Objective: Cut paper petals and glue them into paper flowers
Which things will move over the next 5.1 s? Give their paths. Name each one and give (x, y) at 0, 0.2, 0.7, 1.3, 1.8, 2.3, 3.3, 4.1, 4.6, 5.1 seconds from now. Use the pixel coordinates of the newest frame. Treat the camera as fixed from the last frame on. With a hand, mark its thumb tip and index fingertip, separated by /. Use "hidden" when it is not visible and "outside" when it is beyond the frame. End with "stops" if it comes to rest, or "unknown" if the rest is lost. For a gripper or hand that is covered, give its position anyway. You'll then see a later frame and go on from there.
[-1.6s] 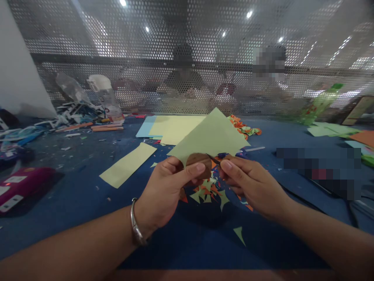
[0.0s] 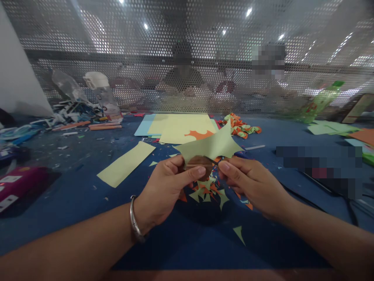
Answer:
light green paper sheet: (213, 144) (211, 145) (208, 148) (209, 150) (211, 150) (212, 153) (217, 162) stops
brown cardboard disc: (199, 167) (199, 167) (198, 167) (198, 168) (198, 168) (198, 167) (200, 170) (200, 172) (199, 174) (199, 176)
left hand: (211, 168)/(207, 167) (211, 168)/(207, 167) (212, 170)/(208, 167) (209, 171)/(200, 163) (210, 169)/(206, 169) (207, 170)/(204, 171) (210, 174)/(204, 182) (209, 178)/(202, 185) (208, 180)/(203, 185) (208, 183)/(190, 189)
right hand: (218, 161)/(226, 183) (218, 162)/(227, 182) (216, 163)/(224, 182) (216, 163)/(226, 182) (218, 161)/(228, 181) (218, 163)/(229, 183) (217, 164)/(230, 186) (216, 168)/(233, 186) stops

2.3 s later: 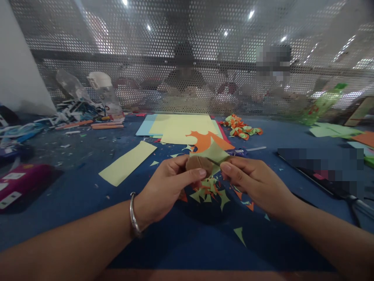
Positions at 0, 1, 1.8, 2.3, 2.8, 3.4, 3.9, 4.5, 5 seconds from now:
small metal scissors: (220, 165) (219, 167) (218, 168) (218, 169) (219, 170) (221, 163) (218, 163) (225, 170) (226, 175)
light green paper sheet: (214, 154) (219, 162) (218, 161) (218, 161) (218, 162) (236, 189) stops
brown cardboard disc: (199, 167) (201, 170) (201, 172) (200, 174) (200, 176) (195, 177) (192, 171) (191, 174) (181, 166)
light green paper circle: hidden hidden hidden hidden hidden (198, 189) (193, 188) (191, 188) (182, 175)
left hand: (209, 170)/(205, 172) (212, 174)/(205, 182) (211, 178)/(203, 185) (209, 180)/(204, 185) (209, 184)/(191, 188) (206, 186)/(201, 184) (204, 177)/(194, 185) (197, 166)/(180, 184) (185, 158)/(171, 171)
right hand: (220, 163)/(230, 184) (218, 165)/(231, 187) (218, 168)/(234, 186) (218, 168)/(236, 186) (219, 169)/(235, 187) (219, 165)/(231, 183) (218, 164)/(226, 177) (219, 177)/(223, 174) (222, 180)/(232, 181)

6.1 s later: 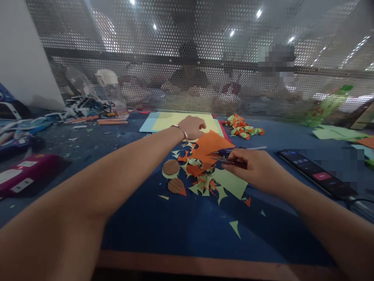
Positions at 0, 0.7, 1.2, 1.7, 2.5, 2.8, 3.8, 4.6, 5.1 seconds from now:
small metal scissors: (228, 160) (235, 153) (242, 151) (224, 159) (216, 164) (216, 165) (216, 165) (216, 175) (215, 175)
orange paper sheet: (209, 146) (211, 137) hidden hidden (208, 129) (209, 131) (190, 124) (183, 142) (183, 142)
left hand: (202, 135)/(203, 129) (205, 129)/(206, 126) unknown
right hand: (223, 165)/(233, 170) (230, 157)/(239, 162) (231, 151)/(239, 157) (218, 159)/(229, 172) (210, 164)/(216, 176) (209, 166)/(215, 178) (211, 164)/(226, 177) (211, 183)/(216, 183) (212, 182)/(215, 184)

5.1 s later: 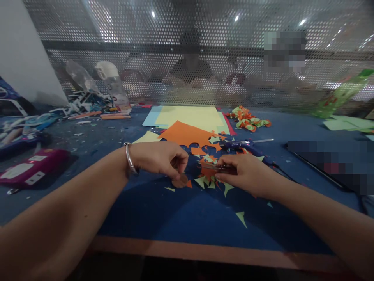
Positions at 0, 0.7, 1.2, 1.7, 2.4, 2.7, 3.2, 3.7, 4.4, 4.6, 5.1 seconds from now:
small metal scissors: (221, 168) (220, 166) (221, 161) (224, 160) (226, 158) (226, 158) (228, 151) (232, 145) (230, 143) (231, 141) (228, 145)
brown cardboard disc: (180, 180) (181, 181) (181, 181) (181, 181) (181, 181) (181, 182) (206, 161) (214, 154) (214, 154) (209, 149) (207, 143)
jagged orange paper scrap: (207, 171) (206, 173) (211, 177) (213, 178) (212, 167) (211, 167) (211, 167) hidden hidden hidden hidden
left hand: (178, 179)/(180, 173) (202, 166)/(201, 167) (208, 176)/(197, 172) (207, 181)/(201, 175) (205, 170)/(202, 170) (175, 187)/(181, 178) (207, 166)/(197, 158) (217, 158)/(202, 155) (218, 157)/(211, 149) (214, 151)/(205, 151) (213, 144)/(198, 141)
right hand: (217, 175)/(221, 176) (216, 174)/(219, 176) (215, 168)/(219, 171) (216, 166)/(220, 169) (218, 162)/(222, 169) (218, 162)/(224, 170) (220, 158)/(224, 165) (223, 151)/(226, 159) (222, 151)/(225, 159) (226, 145)/(230, 157) (232, 142)/(233, 159)

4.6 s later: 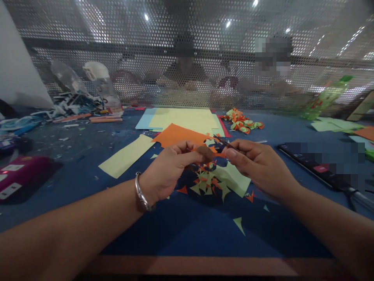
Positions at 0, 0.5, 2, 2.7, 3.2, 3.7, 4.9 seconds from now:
small metal scissors: (227, 145) (224, 150) (217, 163) (213, 166) stops
brown cardboard disc: (205, 155) (202, 148) (185, 177) stops
left hand: (210, 156)/(201, 157) (209, 149)/(193, 146) (193, 181)/(194, 167) unknown
right hand: (222, 150)/(226, 162) (228, 147)/(229, 164) (213, 164)/(227, 175) (208, 171)/(222, 177) (209, 170)/(221, 176) stops

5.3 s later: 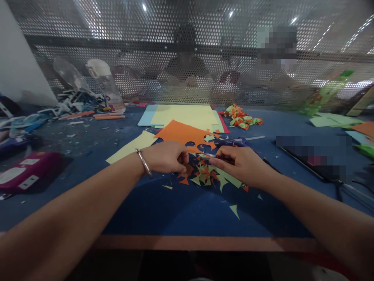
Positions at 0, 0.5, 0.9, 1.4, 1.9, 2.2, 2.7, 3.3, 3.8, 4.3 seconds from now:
small metal scissors: (213, 157) (214, 157) (215, 158) (213, 155) (220, 145) (221, 143) (218, 140) (216, 146) (217, 143) (217, 146)
brown cardboard disc: (186, 169) (186, 168) (188, 168) (197, 161) (207, 152) hidden hidden hidden hidden hidden
orange paper circle: hidden hidden hidden (184, 157) (207, 154) (209, 152) (202, 146) (205, 148) (201, 146) (199, 145)
left hand: (185, 171)/(186, 166) (187, 170)/(185, 162) (186, 168)/(185, 165) (184, 153)/(183, 153) (208, 153)/(202, 148) (198, 155)/(196, 149) (211, 144)/(199, 145) (213, 146)/(201, 149) (210, 144)/(206, 147) (208, 142)/(205, 147)
right hand: (209, 160)/(221, 166) (209, 160)/(219, 166) (210, 162)/(223, 167) (208, 158)/(217, 164) (213, 148)/(219, 156) (215, 146)/(222, 154) (220, 139)/(220, 155) (215, 142)/(224, 160) (217, 140)/(226, 159) (218, 142)/(227, 160)

